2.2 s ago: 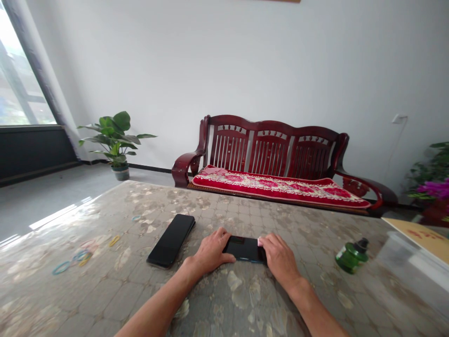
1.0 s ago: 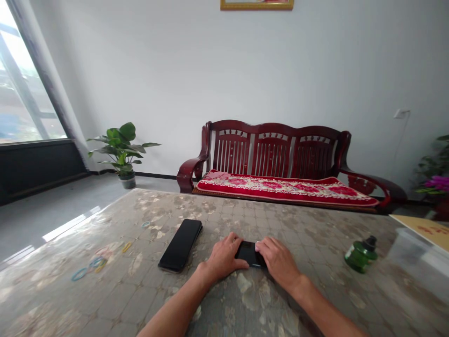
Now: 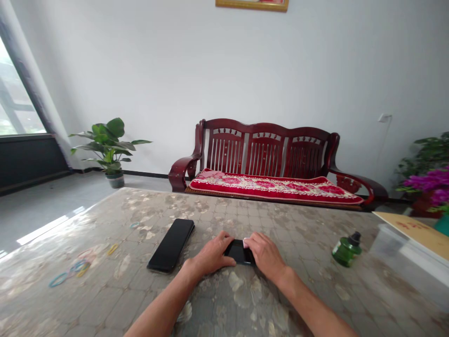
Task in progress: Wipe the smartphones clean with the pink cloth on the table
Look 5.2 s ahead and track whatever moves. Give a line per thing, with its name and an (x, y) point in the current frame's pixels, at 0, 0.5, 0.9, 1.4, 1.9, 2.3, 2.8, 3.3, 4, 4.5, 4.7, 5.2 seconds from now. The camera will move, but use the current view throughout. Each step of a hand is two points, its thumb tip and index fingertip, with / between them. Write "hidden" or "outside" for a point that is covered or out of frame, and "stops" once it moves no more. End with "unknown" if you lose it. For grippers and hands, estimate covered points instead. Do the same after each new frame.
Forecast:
smartphone with iridescent blue back: (243, 252) (245, 251) (246, 251) (247, 249) (243, 251) (244, 252) (246, 249) (248, 249) (248, 245) (245, 243) stops
small pink cloth: (246, 243) (244, 253) (251, 256) (235, 255) (252, 254) (252, 242) (242, 255) (260, 246) (268, 230) (243, 240) (252, 234) (243, 238)
left hand: (233, 263)/(235, 243) (233, 263)/(234, 244) (231, 262)/(233, 244) (233, 262)/(233, 246) (231, 265)/(233, 243) (230, 262)/(233, 243) (228, 260)/(233, 244) (233, 264)/(237, 245) (235, 251)/(233, 252) (235, 248)/(231, 254) stops
right hand: (251, 244)/(245, 247) (250, 255)/(244, 260) (257, 260)/(250, 263) (241, 257)/(235, 261) (258, 255)/(252, 261) (257, 242)/(250, 247) (248, 257)/(242, 262) (265, 248)/(258, 251) (274, 234)/(267, 230) (249, 244)/(241, 242) (257, 239)/(249, 237) (250, 242)/(242, 240)

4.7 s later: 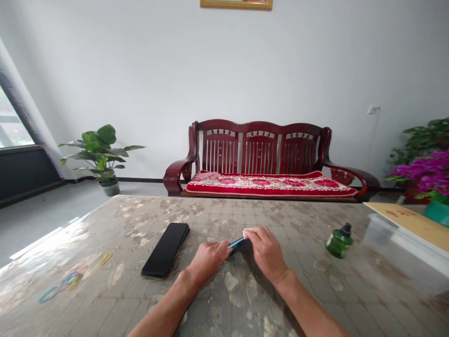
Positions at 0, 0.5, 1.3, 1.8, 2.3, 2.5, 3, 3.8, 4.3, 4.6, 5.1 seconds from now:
smartphone with iridescent blue back: (239, 242) (238, 243) (235, 243) (239, 248) (243, 251) stops
small pink cloth: (246, 233) (237, 238) (254, 232) (246, 237) (248, 233) (246, 229) (245, 231) (240, 226) (237, 237) (242, 239) (245, 240)
left hand: (228, 249)/(225, 254) (228, 247)/(225, 254) (223, 241)/(224, 253) (229, 269)/(236, 251) (235, 273)/(239, 258) (234, 274)/(239, 258) (236, 273)/(239, 264) (238, 272)/(240, 265) (239, 272)/(237, 268) stops
right hand: (250, 238)/(243, 236) (243, 241)/(236, 239) (258, 229)/(254, 228) (250, 235)/(246, 235) (254, 232)/(248, 229) (251, 229)/(244, 228) (249, 233)/(244, 237) (243, 225)/(240, 231) (241, 238)/(236, 244) (247, 240)/(241, 245) (250, 241)/(243, 246)

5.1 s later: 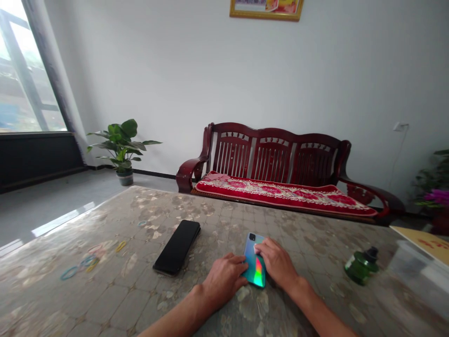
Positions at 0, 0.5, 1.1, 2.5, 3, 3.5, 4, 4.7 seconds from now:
small pink cloth: (257, 248) (258, 251) (255, 245) (257, 245) (256, 253) (258, 256) (262, 260) (262, 259)
left hand: (249, 282)/(248, 277) (247, 281)/(248, 276) (248, 281)/(246, 279) (247, 279)/(247, 277) (254, 280)/(247, 284) (240, 253)/(263, 243) (239, 262)/(250, 241) (240, 270)/(237, 251)
right hand: (262, 250)/(254, 254) (263, 250)/(256, 253) (258, 245)/(252, 249) (261, 247)/(255, 250) (260, 253)/(254, 257) (262, 256)/(257, 262) (267, 260)/(262, 267) (267, 259)/(260, 265)

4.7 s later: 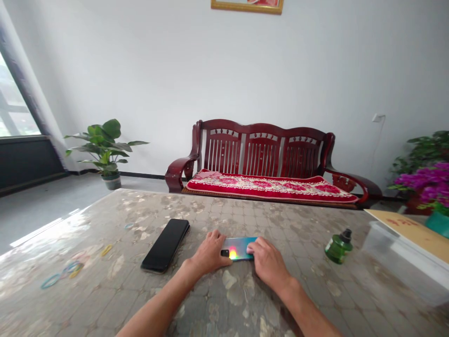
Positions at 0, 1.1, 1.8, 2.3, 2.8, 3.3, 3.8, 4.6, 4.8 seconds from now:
smartphone with iridescent blue back: (239, 249) (243, 248) (239, 249) (243, 249) (242, 248) (242, 245) (240, 244) (240, 238) (239, 238)
small pink cloth: (250, 249) (227, 240) (238, 238) (258, 246) (254, 248) (254, 244) (247, 235) (254, 227) (242, 229)
left hand: (229, 262)/(226, 245) (229, 263)/(226, 240) (228, 263)/(227, 237) (230, 262)/(227, 243) (231, 260)/(228, 248) (233, 256)/(230, 251) (231, 243)/(225, 247) (228, 238)/(222, 241) (228, 238)/(222, 241)
right hand: (254, 249)/(248, 255) (232, 241)/(229, 245) (241, 239)/(237, 243) (263, 247)/(256, 250) (259, 249)/(253, 253) (259, 247)/(251, 247) (252, 239)/(244, 237) (258, 229)/(251, 229) (246, 232)/(240, 232)

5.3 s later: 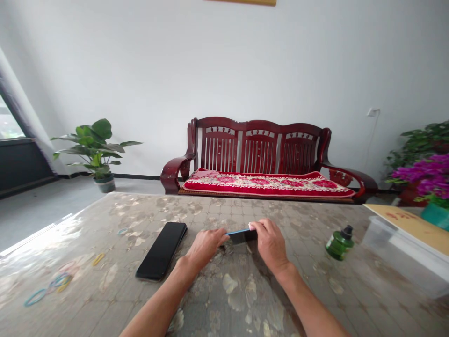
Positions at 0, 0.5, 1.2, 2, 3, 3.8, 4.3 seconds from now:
smartphone with iridescent blue back: (240, 238) (243, 235) (246, 233) (243, 227) (236, 236) (236, 238) (234, 240)
small pink cloth: (252, 226) (259, 223) (266, 227) (259, 220) (244, 224) (252, 222) (244, 231)
left hand: (226, 237)/(223, 240) (230, 233)/(230, 235) (236, 231)/(234, 232) (240, 228)/(242, 227) (238, 231)/(239, 230) (235, 229)/(239, 222) (230, 228)/(230, 231)
right hand: (258, 228)/(251, 227) (267, 228)/(259, 223) (265, 228)/(264, 224) (262, 224)/(258, 220) (249, 228)/(242, 222) (254, 225)/(251, 222) (248, 232)/(243, 231)

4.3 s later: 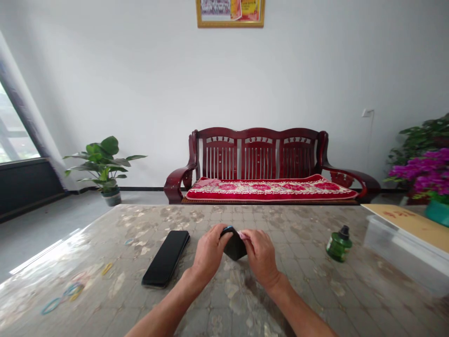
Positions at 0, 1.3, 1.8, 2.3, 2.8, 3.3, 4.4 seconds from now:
smartphone with iridescent blue back: (234, 244) (228, 251) (231, 255) (236, 263) (237, 266) (242, 270) (243, 270)
small pink cloth: (243, 235) (243, 235) (249, 236) (245, 244) stops
left hand: (229, 233)/(230, 236) (217, 252)/(216, 253) (219, 259)/(221, 248) (231, 288)/(233, 258) (235, 299)/(234, 261) (240, 298)/(240, 273) (243, 300)/(241, 270)
right hand: (246, 236)/(242, 236) (248, 238)/(242, 237) (254, 236)/(250, 236) (249, 243)/(245, 247) (248, 244)/(243, 245) (248, 246)/(245, 249) (247, 245)/(242, 246)

